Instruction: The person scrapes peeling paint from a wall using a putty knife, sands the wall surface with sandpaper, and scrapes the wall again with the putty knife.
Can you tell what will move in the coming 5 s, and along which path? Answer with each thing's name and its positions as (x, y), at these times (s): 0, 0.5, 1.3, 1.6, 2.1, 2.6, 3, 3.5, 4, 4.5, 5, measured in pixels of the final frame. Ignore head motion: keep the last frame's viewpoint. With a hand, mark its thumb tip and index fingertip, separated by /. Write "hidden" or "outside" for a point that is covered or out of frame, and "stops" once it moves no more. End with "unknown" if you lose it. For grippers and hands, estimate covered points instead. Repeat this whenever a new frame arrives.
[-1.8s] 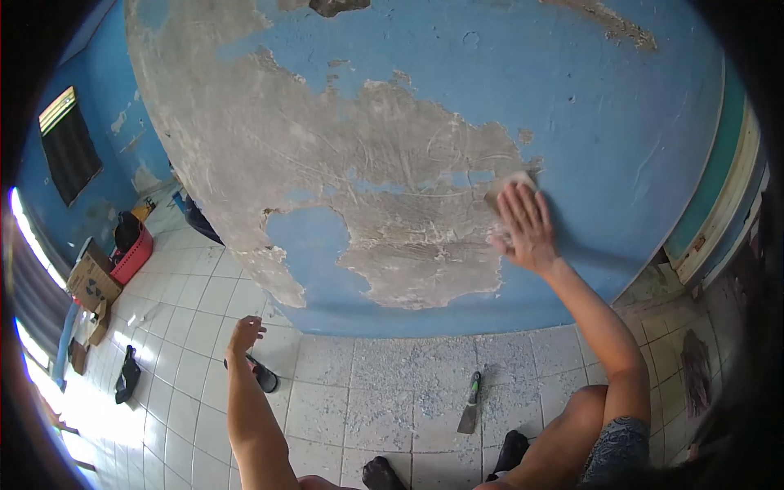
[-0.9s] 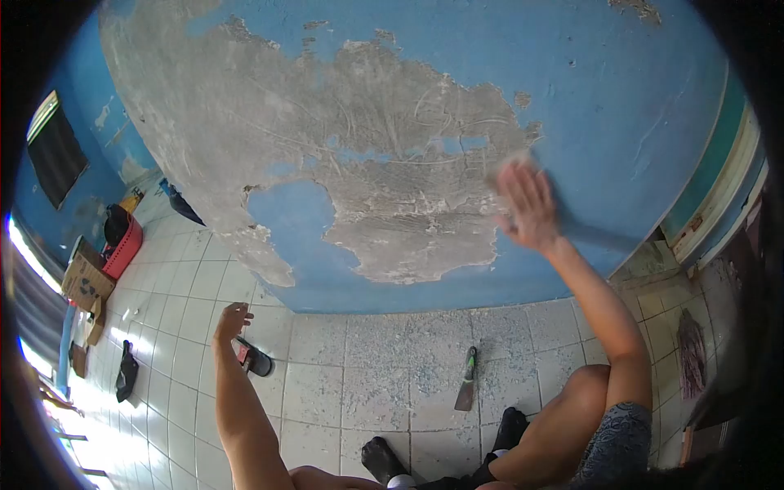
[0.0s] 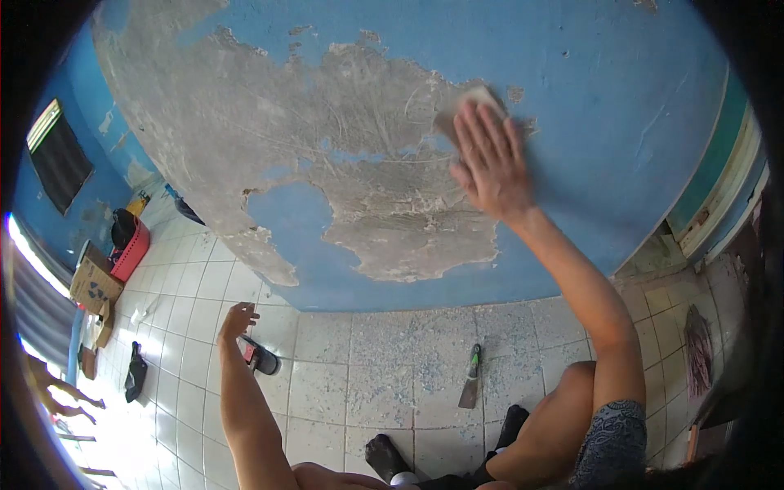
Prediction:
sheet of sandpaper: (470, 111) (430, 121) (410, 284) (339, 183) (324, 180) (355, 252) (489, 210) (515, 194) (512, 197) (504, 202) (492, 220)
right hand: (448, 186)/(444, 144) (424, 188)/(409, 148) (427, 285)/(400, 282) (366, 227)/(332, 211) (357, 209)/(324, 196) (387, 253)/(355, 251) (499, 226)/(479, 211) (524, 217)/(512, 197) (520, 218)/(507, 198) (521, 224)/(502, 208) (515, 234)/(497, 218)

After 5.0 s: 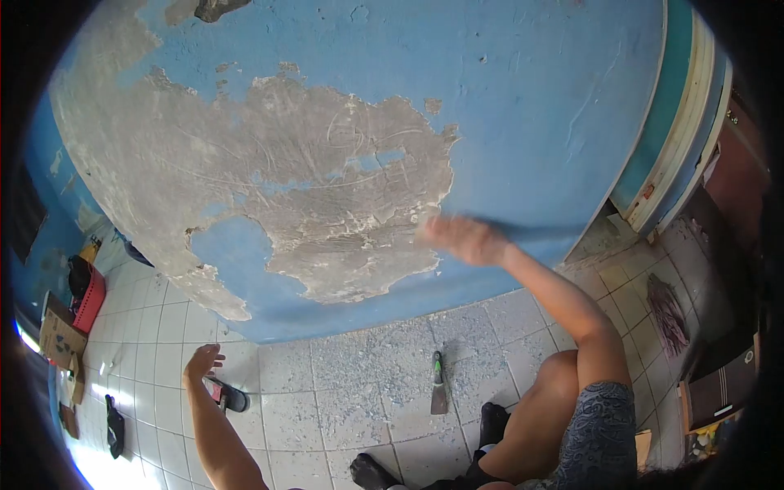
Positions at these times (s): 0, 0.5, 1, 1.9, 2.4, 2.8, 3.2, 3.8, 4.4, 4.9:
sheet of sandpaper: (428, 230) (422, 251) (419, 258) (411, 265) (421, 264) (425, 253) (440, 208) (420, 249) (420, 190) (408, 213)
right hand: (452, 240)/(432, 228) (452, 244)/(428, 237) (448, 250)/(420, 247) (442, 258)/(413, 252) (451, 255)/(423, 252) (452, 252)/(426, 243) (454, 230)/(433, 213) (452, 241)/(426, 234) (443, 213)/(415, 200) (438, 229)/(411, 217)

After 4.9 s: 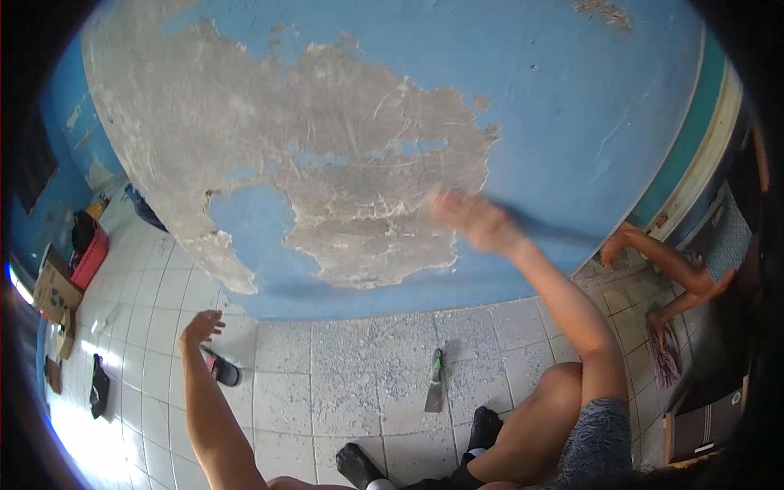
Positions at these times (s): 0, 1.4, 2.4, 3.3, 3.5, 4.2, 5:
sheet of sandpaper: (437, 206) (473, 194) (503, 150) (481, 172) (446, 248) (477, 175) (422, 252)
right hand: (464, 225)/(440, 210) (484, 222)/(466, 203) (496, 192)/(493, 160) (484, 211)/(470, 187) (476, 246)/(453, 235) (483, 210)/(470, 186) (457, 249)/(428, 237)

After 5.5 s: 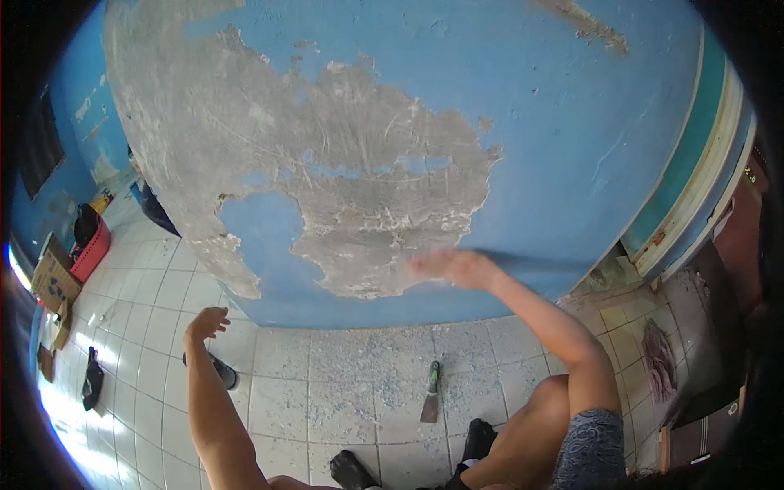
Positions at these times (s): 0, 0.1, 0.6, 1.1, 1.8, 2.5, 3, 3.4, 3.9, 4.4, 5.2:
sheet of sandpaper: (410, 267) (430, 190) (376, 196) (361, 253) (391, 211) (432, 239) (534, 170) (440, 269) (444, 255) (454, 251) (488, 166)
left hand: (224, 307)/(226, 312) (224, 311)/(224, 315) (222, 313)/(222, 317) (223, 312)/(224, 316) (221, 314)/(223, 319) (227, 312)/(228, 317) (233, 307)/(233, 312) (230, 307)/(232, 312) (210, 276)/(217, 284) (221, 274)/(227, 284) (172, 234)/(170, 232)
right hand: (443, 263)/(417, 250) (446, 225)/(429, 201) (395, 234)/(377, 205) (390, 263)/(359, 247) (409, 240)/(392, 209) (458, 250)/(440, 231) (513, 202)/(523, 170) (472, 263)/(446, 259) (475, 263)/(455, 247) (473, 266)/(463, 242) (477, 216)/(469, 188)

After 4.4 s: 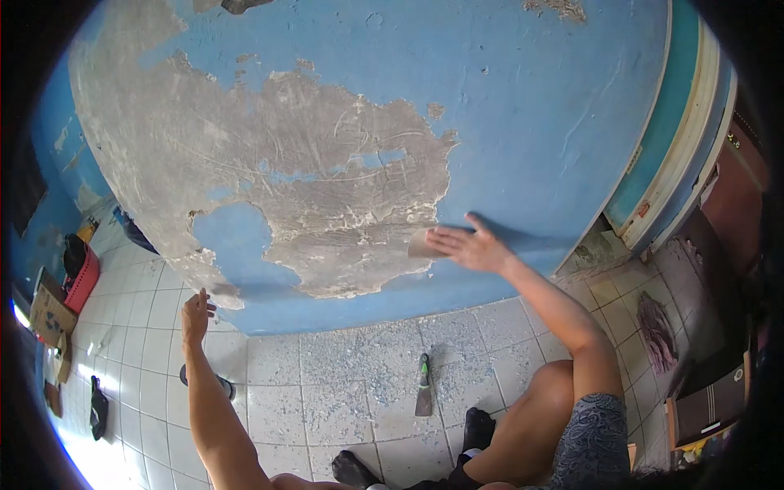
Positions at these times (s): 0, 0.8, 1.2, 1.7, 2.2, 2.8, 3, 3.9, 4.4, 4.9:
sheet of sandpaper: (425, 243) (447, 153) (404, 251) (401, 266) (388, 272) (382, 211) (364, 185) (191, 224) (193, 196) (231, 201)
left hand: (202, 288)/(210, 298) (149, 255)/(149, 253) (159, 216)/(149, 211) (151, 211)/(140, 201) (167, 204)/(138, 191) (329, 241)/(319, 189) (406, 262)/(414, 211) (225, 207)/(183, 214) (241, 190)/(193, 174) (286, 221)/(255, 188)
right hand: (447, 255)/(432, 233) (442, 204)/(429, 177) (438, 250)/(409, 248) (434, 256)/(405, 259) (416, 265)/(384, 264) (390, 258)/(371, 228) (372, 237)/(364, 197) (407, 304)/(385, 287) (406, 403)/(388, 376) (421, 412)/(398, 382)

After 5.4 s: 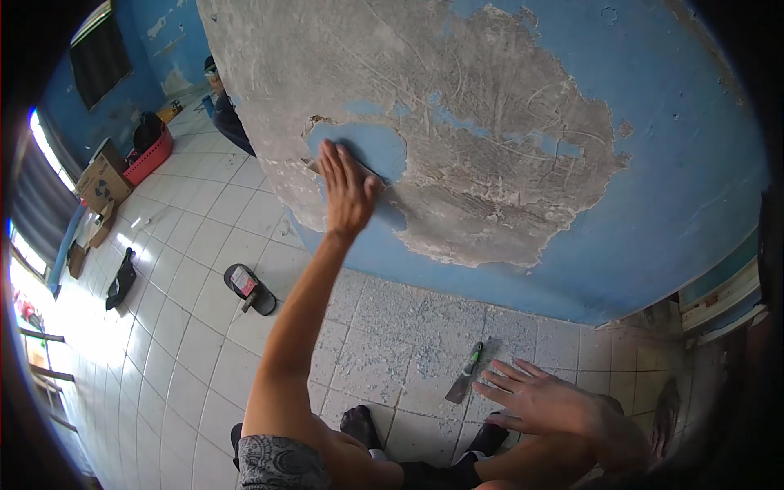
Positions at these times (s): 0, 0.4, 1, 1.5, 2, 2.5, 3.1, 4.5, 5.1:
sheet of sandpaper: (342, 169) (363, 179) (364, 175) (351, 167) (262, 151) (227, 192) (239, 192) (236, 193) (244, 186)
putty knife with green and black handle: (466, 374) (466, 374) (466, 374) (443, 362) (417, 300) (393, 235) (362, 229) (383, 313) (406, 292)
left hand: (388, 186)/(366, 153) (393, 193)/(381, 161) (403, 206)/(384, 154) (389, 199)/(381, 156) (282, 167)/(256, 138) (240, 197)/(221, 178) (246, 193)/(230, 179) (241, 193)/(226, 182) (246, 191)/(234, 177)
right hand: (492, 421)/(480, 382) (487, 419)/(475, 383) (483, 365)/(470, 344) (467, 362)/(468, 347) (468, 264)/(451, 277) (418, 220)/(409, 242) (397, 249)/(392, 260) (350, 323)/(373, 322) (372, 328)/(391, 321)

